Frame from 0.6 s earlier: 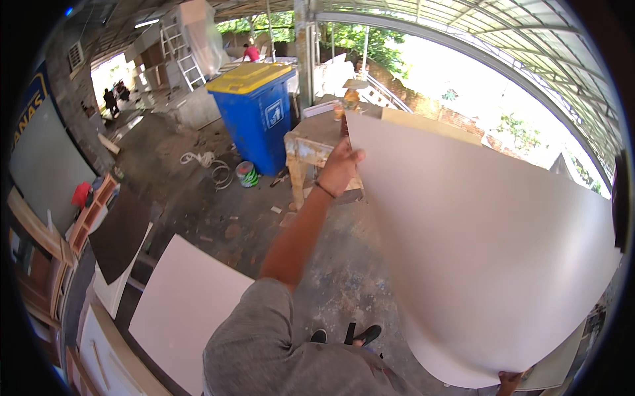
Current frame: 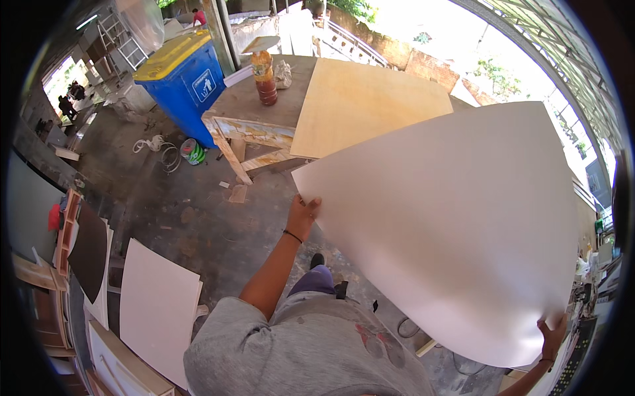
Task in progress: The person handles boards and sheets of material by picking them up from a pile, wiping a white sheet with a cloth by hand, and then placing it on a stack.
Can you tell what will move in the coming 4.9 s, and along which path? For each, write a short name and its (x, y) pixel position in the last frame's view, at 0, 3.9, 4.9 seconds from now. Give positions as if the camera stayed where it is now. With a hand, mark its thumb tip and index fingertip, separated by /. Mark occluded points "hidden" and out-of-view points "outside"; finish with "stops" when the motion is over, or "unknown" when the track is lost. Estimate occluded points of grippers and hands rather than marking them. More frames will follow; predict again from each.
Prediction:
large white laminate sheet: (461, 223) (523, 163) (491, 172)
left hand: (318, 197)/(314, 190) (430, 174)/(443, 176) (378, 181)/(368, 187)

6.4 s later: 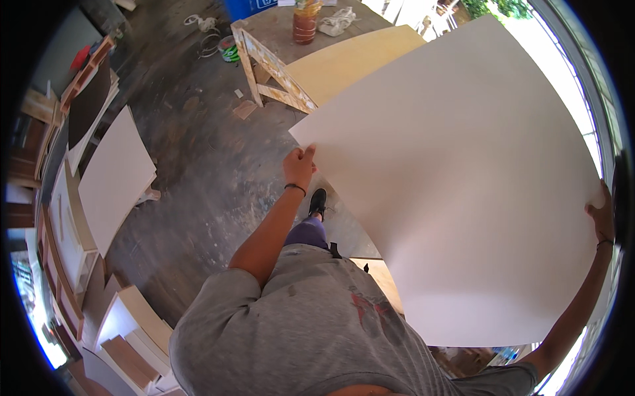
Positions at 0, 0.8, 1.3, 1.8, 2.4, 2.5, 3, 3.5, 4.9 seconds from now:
large white laminate sheet: (466, 193) (440, 105) (436, 101) (434, 100) stops
left hand: (312, 147)/(309, 152) (304, 81)/(294, 87) (301, 81)/(291, 87) (303, 79)/(294, 84) (302, 81)/(293, 86) (302, 81)/(294, 86) (301, 81)/(294, 86) (302, 82)/(295, 86) (299, 75)/(288, 75)
right hand: (594, 206)/(603, 179) (561, 86)/(557, 64) (547, 72)/(544, 54) (549, 74)/(544, 55) (548, 72)/(544, 53) (549, 72)/(545, 53) (548, 70)/(545, 53) (548, 69)/(545, 52) (552, 74)/(549, 58)

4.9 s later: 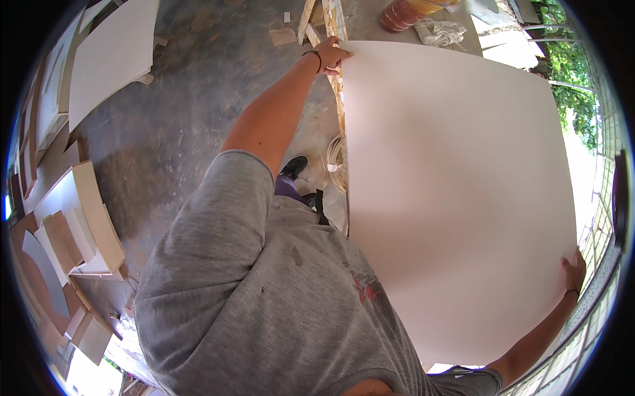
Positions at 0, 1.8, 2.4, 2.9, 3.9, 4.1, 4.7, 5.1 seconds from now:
large white laminate sheet: (461, 188) (441, 237) (438, 200) (435, 190) (413, 226) (413, 234) (416, 211) (418, 185)
left hand: (354, 58)/(343, 46) (359, 246)/(344, 242) (356, 243)/(338, 240) (354, 240)/(337, 238) (353, 271)/(340, 271) (348, 272)/(335, 272) (348, 268)/(341, 266) (345, 218)/(331, 215)
right hand: (565, 260)/(577, 246) (552, 241)/(565, 233) (532, 230)/(544, 223) (524, 226)/(536, 217) (521, 219)/(534, 210) unknown

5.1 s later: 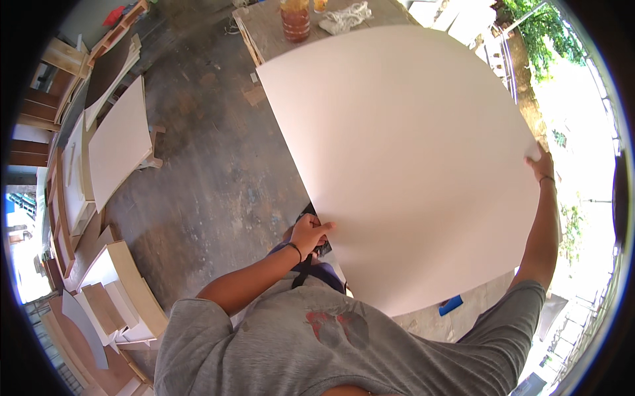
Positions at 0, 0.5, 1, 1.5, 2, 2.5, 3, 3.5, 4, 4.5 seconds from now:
large white laminate sheet: (402, 163) (395, 152) (399, 140) (395, 137) (407, 151) (410, 149) (415, 153) (420, 169) (417, 170) (411, 181)
left hand: (333, 223)/(320, 224) (297, 76)/(278, 62) (299, 65)/(287, 62) (303, 71)/(282, 63) (293, 68)/(274, 61) (294, 63)/(274, 59) (295, 63)/(274, 58) (297, 61)/(274, 57) (301, 59)/(279, 54) (309, 56)/(284, 50)
right hand: (528, 159)/(538, 141) (515, 171)/(525, 153) (507, 172)/(516, 154) (494, 172)/(502, 156) (488, 169)/(497, 152) (487, 164)/(497, 153) (491, 163)/(504, 170) (473, 229)/(485, 242) (415, 276)/(427, 287) (377, 266)/(397, 281)

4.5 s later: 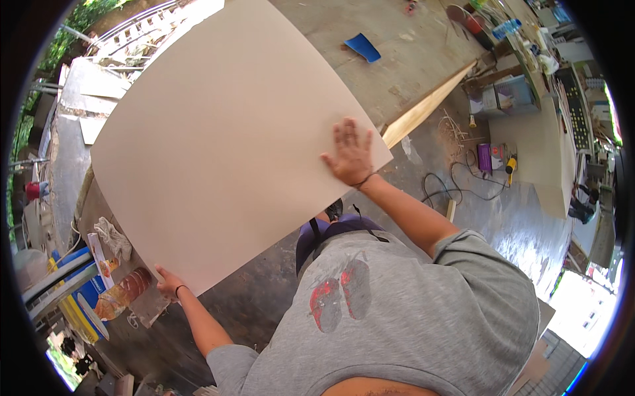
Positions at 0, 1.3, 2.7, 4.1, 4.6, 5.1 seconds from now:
large white laminate sheet: (228, 139) (191, 163) (167, 172) (198, 146) (212, 140) (203, 138)
left hand: (157, 265)/(161, 283) (175, 257)/(162, 268) (182, 256)/(162, 266) (184, 264)/(162, 268) (173, 255)/(153, 257) (156, 223)/(135, 230)
right hand: (326, 152)/(340, 123) (162, 231)/(150, 202) (105, 164)/(102, 154) (186, 134)/(185, 107) (253, 158)/(263, 123) (266, 76)/(300, 49)

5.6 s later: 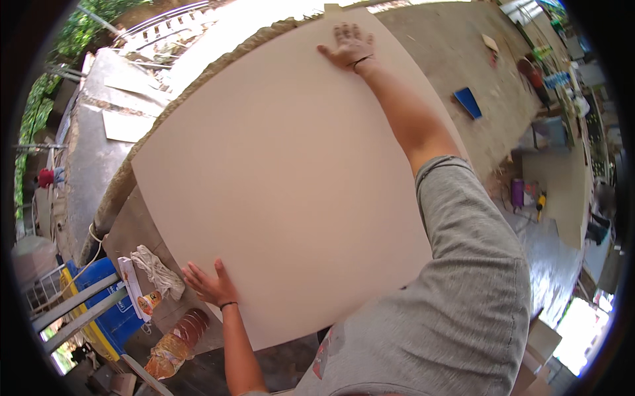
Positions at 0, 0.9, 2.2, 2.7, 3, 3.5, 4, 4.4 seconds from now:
large white laminate sheet: (293, 178) (324, 212) (357, 173) (346, 197) (344, 191) (350, 185) (334, 180) (317, 187)
left hand: (219, 260)/(187, 264) (346, 296)/(348, 274) (313, 345)/(322, 313) (330, 327)/(333, 303) (332, 323)/(338, 299) (340, 310)/(350, 285) (352, 299)/(359, 275) (356, 291)/(362, 269)
right hand: (322, 48)/(343, 26) (438, 234)/(437, 231) (329, 162)/(338, 135) (388, 205)/(396, 184) (404, 209)/(414, 190) (406, 203)/(416, 185) (394, 209)/(402, 190) (407, 219)/(416, 203)

